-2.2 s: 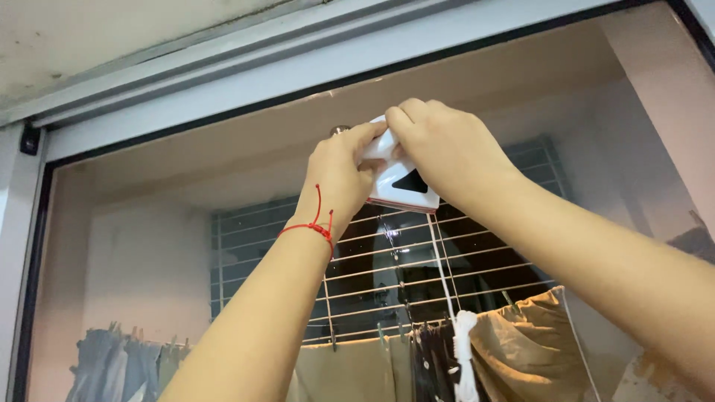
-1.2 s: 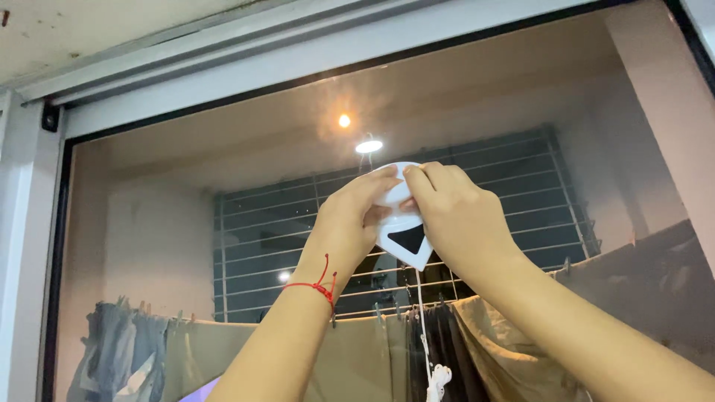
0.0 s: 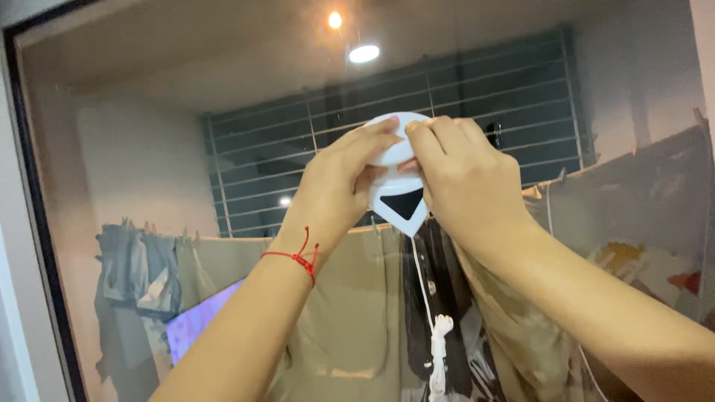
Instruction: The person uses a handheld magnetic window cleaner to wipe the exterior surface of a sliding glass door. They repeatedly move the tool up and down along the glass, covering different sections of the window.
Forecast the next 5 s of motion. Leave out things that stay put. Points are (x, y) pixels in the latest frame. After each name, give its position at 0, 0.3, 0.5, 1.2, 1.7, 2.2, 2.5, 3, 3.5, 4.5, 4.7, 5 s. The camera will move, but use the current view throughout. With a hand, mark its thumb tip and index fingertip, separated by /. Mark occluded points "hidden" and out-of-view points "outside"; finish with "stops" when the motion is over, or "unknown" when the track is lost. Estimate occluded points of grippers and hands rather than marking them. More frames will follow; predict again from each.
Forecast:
white and red magnetic window cleaner: (399, 170) (402, 184) (405, 197) (411, 241) (414, 267) (415, 293) (415, 303) (421, 351) (420, 364) outside outside (427, 388)
left hand: (384, 168)/(404, 144) (374, 191)/(408, 157) (379, 202)/(412, 174) (398, 250)/(420, 222) (398, 276)/(428, 248) (388, 307)/(432, 277) (383, 322)/(432, 288) (395, 364)/(438, 344) (382, 399)/(434, 362) outside outside outside
right hand: (419, 148)/(416, 137) (435, 160)/(423, 149) (444, 175)/(424, 160) (442, 223)/(431, 211) (449, 252)/(440, 245) (459, 287)/(443, 279) (454, 301)/(440, 291) (457, 354)/(451, 345) (447, 383)/(447, 362) outside outside (426, 398)/outside

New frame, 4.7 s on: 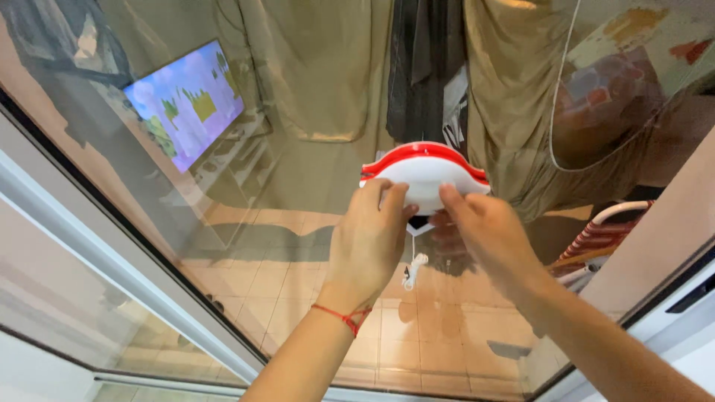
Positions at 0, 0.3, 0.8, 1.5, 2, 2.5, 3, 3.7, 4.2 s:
white and red magnetic window cleaner: (425, 182) (423, 162) (420, 221) (426, 250) (433, 276) (438, 298) (438, 299) (426, 305) (422, 321)
left hand: (415, 208)/(403, 190) (420, 184)/(398, 177) (414, 236)/(400, 231) (421, 271)/(409, 264) (427, 295)/(416, 288) (417, 319)/(416, 310) (387, 347)/(393, 341) (383, 343)/(385, 336) (385, 355)/(386, 344)
right hand: (433, 186)/(434, 225) (422, 172)/(415, 197) (421, 228)/(416, 249) (425, 261)/(420, 281) (433, 287)/(431, 305) (440, 309)/(438, 325) (439, 307)/(436, 320) (428, 315)/(425, 323) (422, 330)/(418, 338)

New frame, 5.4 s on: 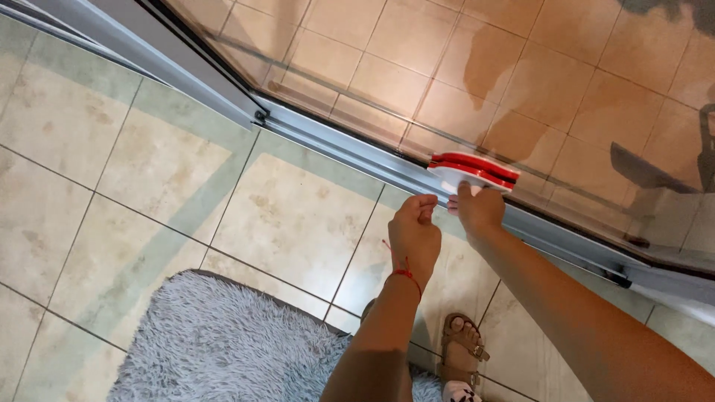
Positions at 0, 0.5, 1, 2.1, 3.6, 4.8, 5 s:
white and red magnetic window cleaner: (473, 175) (476, 171) (483, 174) (510, 189) (555, 187) (659, 187) (682, 195)
left hand: (426, 216)/(436, 201) (476, 194)/(459, 173) (467, 179)/(463, 182) (488, 218)/(483, 205) (528, 213)/(514, 201) (602, 243)/(602, 239) (626, 247)/(614, 236)
right hand: (449, 183)/(458, 195) (470, 199)/(463, 197) (473, 220)/(471, 213) (503, 212)/(508, 211) (565, 226)/(563, 209) (644, 273)/(649, 232) (708, 243)/(660, 227)

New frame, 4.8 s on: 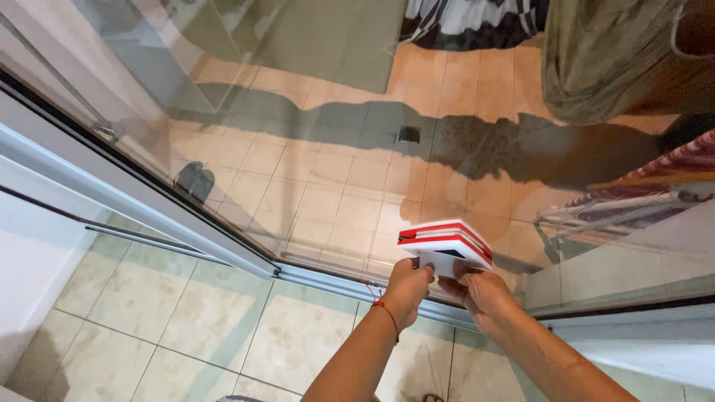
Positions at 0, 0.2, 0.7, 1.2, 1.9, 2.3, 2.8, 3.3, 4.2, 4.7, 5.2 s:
white and red magnetic window cleaner: (445, 247) (444, 247) (442, 239) (451, 214) (476, 124) (492, 57) outside outside hidden hidden hidden
left hand: (430, 268)/(434, 268) (430, 266)/(433, 265) (428, 254)/(432, 257) (435, 238)/(434, 241) (452, 160)/(445, 165) (456, 105)/(447, 119) outside/(477, 11) outside unknown
right hand: (451, 278)/(451, 263) (452, 261)/(448, 260) (453, 254)/(445, 253) (468, 235)/(455, 231) (494, 145)/(473, 170) (520, 77)/(493, 120) outside outside unknown

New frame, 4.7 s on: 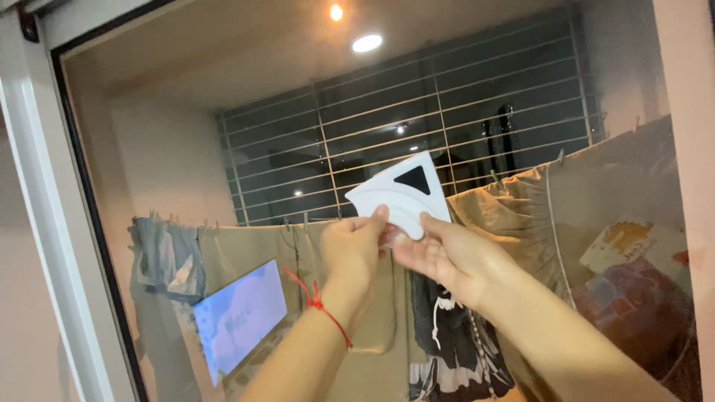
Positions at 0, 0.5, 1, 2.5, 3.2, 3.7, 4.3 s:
white and red magnetic window cleaner: (402, 195) (383, 200) (366, 168) (347, 24) outside (380, 18) (392, 41)
left hand: (389, 211)/(390, 227) (391, 244)/(389, 245) (374, 211)/(378, 202) (330, 26)/(333, 20) outside outside (376, 5)/outside
right hand: (417, 217)/(411, 235) (377, 237)/(412, 237) (362, 195)/(388, 204) (330, 2)/(353, 2) outside outside outside

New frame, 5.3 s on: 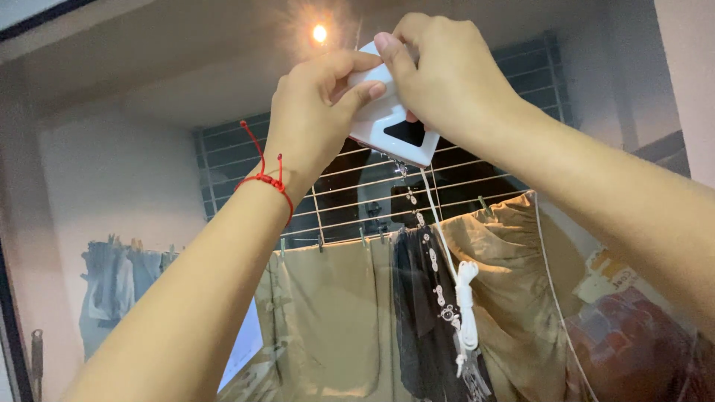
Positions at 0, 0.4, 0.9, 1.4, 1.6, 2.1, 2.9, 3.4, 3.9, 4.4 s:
white and red magnetic window cleaner: (392, 109) (397, 132) (398, 145) (402, 155) (404, 159) (410, 199) (417, 237) (423, 274) (428, 314) (424, 337)
left hand: (376, 88)/(386, 75) (382, 115)/(390, 105) (383, 133)/(393, 119) (386, 145)/(397, 130) (389, 151)/(399, 135) (395, 194)/(404, 175) (405, 236)/(414, 214) (411, 276)/(422, 257) (420, 321)/(431, 307) (417, 345)/(431, 331)
right hand: (380, 40)/(390, 67) (392, 72)/(400, 93) (393, 92)/(401, 110) (395, 107)/(402, 123) (398, 113)/(403, 129) (404, 159)/(410, 172) (415, 201)/(421, 214) (423, 243)/(429, 252) (433, 295)/(440, 302) (429, 321)/(436, 328)

